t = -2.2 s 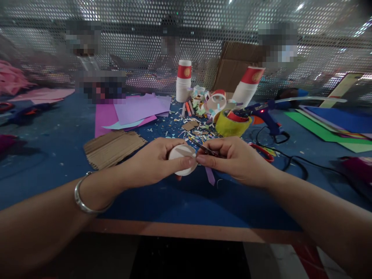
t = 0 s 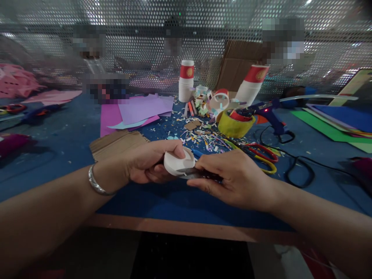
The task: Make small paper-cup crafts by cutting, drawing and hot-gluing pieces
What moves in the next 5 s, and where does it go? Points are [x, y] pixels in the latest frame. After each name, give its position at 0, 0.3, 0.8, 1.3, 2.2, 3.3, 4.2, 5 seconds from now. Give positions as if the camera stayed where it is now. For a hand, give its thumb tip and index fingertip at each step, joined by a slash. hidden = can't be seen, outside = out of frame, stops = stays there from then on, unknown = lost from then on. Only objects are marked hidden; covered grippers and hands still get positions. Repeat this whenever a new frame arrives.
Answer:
larger white paper cup base: [179, 161] [180, 156] [182, 148] [184, 150] [185, 156] [166, 127] [177, 143] [184, 150]
small dark metal snips: [199, 172] [199, 167] [206, 153] [214, 148] [212, 152] [226, 133] [216, 145] hidden
left hand: [186, 157]/[179, 171] [186, 152]/[173, 163] [186, 152]/[183, 156] [194, 160]/[185, 158] [200, 161]/[193, 162] [181, 132]/[176, 121] [188, 159]/[186, 134] [195, 168]/[196, 149]
right hand: [189, 185]/[204, 183] [190, 177]/[204, 175] [192, 163]/[202, 160] [194, 158]/[201, 161] [199, 162]/[206, 166] [216, 137]/[217, 138] [209, 147]/[211, 140] [198, 162]/[193, 163]

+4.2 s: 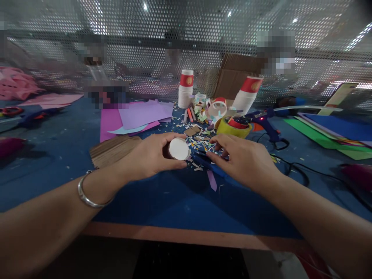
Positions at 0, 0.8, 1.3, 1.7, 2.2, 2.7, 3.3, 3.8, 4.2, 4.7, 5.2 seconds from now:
larger white paper cup base: [179, 149] [186, 156] [192, 159] [193, 185] stops
smaller white paper cup base: hidden hidden [167, 145] [164, 150] [158, 160] [162, 157] stops
small dark metal snips: [216, 151] hidden hidden [214, 162] [217, 157] [220, 155] [239, 131] [239, 133] [232, 137] [229, 140] [228, 140]
small brown cardboard piece: [192, 131] [192, 131] [192, 131] [192, 131] [192, 131] [192, 131] [192, 131] [197, 129] [165, 147] [162, 154] [160, 150]
left hand: [190, 164]/[188, 140] [197, 174]/[198, 155] [179, 156]/[178, 139] [170, 163]/[175, 144] [162, 171]/[168, 150] [168, 162]/[171, 141] [183, 133]/[183, 131] [193, 131]/[192, 127] [168, 151]/[169, 149] [166, 160]/[164, 153] [160, 157]/[160, 148]
right hand: [210, 153]/[211, 146] [200, 168]/[196, 168] [207, 168]/[203, 172] [213, 167]/[214, 168] [215, 161]/[221, 163] [215, 157]/[221, 160] [230, 133]/[233, 138] [228, 134]/[232, 139] [222, 138]/[227, 143] [218, 141]/[224, 146] [218, 142]/[223, 146]

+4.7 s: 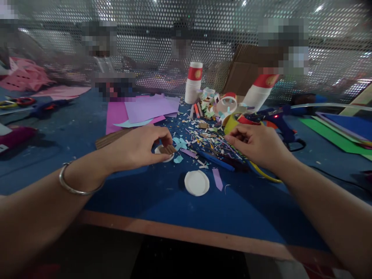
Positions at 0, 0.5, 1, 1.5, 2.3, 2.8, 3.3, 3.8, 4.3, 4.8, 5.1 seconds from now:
small brown cardboard piece: [167, 149] [164, 144] [166, 150] [167, 149] [166, 141] [164, 149] [165, 153] [165, 153] [165, 152] [165, 137] [166, 126]
left hand: [171, 155]/[169, 148] [164, 152]/[164, 142] [165, 156]/[164, 147] [167, 155]/[164, 150] [167, 144]/[169, 134] [165, 150]/[163, 145] [167, 153]/[166, 148] [167, 150]/[166, 146] [168, 156]/[163, 148] [170, 142]/[167, 137] [170, 129]/[168, 128]
right hand: [226, 138]/[232, 143] [226, 138]/[231, 144] [224, 140]/[229, 145] [223, 140]/[228, 146] [221, 142]/[227, 147] [221, 141]/[227, 147] [221, 142]/[227, 147] [220, 142]/[226, 147] [221, 142]/[226, 148] [230, 136]/[235, 141] [221, 151]/[228, 155]

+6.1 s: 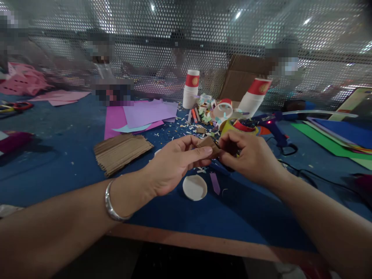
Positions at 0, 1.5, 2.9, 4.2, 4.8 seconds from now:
small dark metal snips: [219, 146] [209, 145] [209, 146] [217, 153] [222, 165]
small brown cardboard piece: [209, 146] [204, 153] [203, 148] [203, 156] [207, 163]
left hand: [214, 148]/[206, 150] [210, 149]/[204, 155] [215, 150]/[205, 155] [214, 158]/[206, 166] [219, 172]/[208, 176]
right hand: [220, 153]/[223, 152] [210, 147]/[211, 159] [212, 149]/[213, 161] [212, 161]/[218, 166] [213, 173]/[216, 178]

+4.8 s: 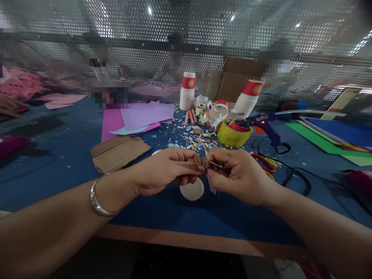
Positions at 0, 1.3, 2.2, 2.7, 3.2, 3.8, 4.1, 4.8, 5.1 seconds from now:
small dark metal snips: [216, 165] [214, 163] [213, 162] [213, 168] [224, 162] [225, 142] [216, 148] [218, 152] [217, 152]
small brown cardboard piece: [202, 163] [201, 163] [200, 162] [200, 167] [196, 158] [192, 149] [190, 145] [161, 157] [161, 159]
left hand: [213, 172]/[203, 175] [206, 161]/[200, 168] [208, 164]/[201, 168] [213, 170]/[199, 172] [206, 175]/[195, 176] [202, 157]/[199, 158] [200, 149]/[198, 155] [164, 156]/[165, 155] [164, 155]/[160, 152]
right hand: [208, 173]/[211, 177] [209, 169]/[214, 177] [208, 169]/[213, 177] [210, 174]/[212, 182] [214, 166]/[221, 175] [215, 146]/[217, 148] [204, 152]/[209, 153] [210, 156]/[213, 154] [209, 156]/[212, 155]

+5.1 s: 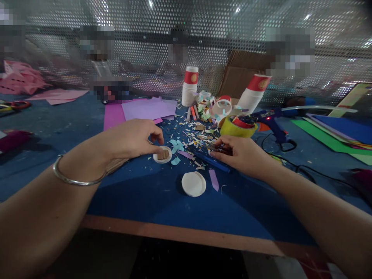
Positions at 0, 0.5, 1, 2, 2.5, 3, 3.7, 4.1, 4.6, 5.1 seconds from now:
small brown cardboard piece: [163, 154] [164, 153] [173, 132] [184, 133] [186, 134] stops
blue hot glue gun: [270, 121] [270, 121] [270, 121] [272, 118] [281, 108] [241, 112] [232, 118] stops
left hand: [165, 151]/[162, 147] [165, 158]/[161, 152] [177, 127]/[177, 123] [188, 135]/[186, 133] [188, 136]/[185, 130] [190, 144]/[189, 128] [192, 148]/[190, 131] stops
right hand: [211, 153]/[215, 151] [215, 152]/[220, 151] [216, 153]/[223, 153] [256, 127]/[276, 118] [265, 120]/[288, 105] [236, 133]/[256, 111] [233, 136]/[246, 120] stops

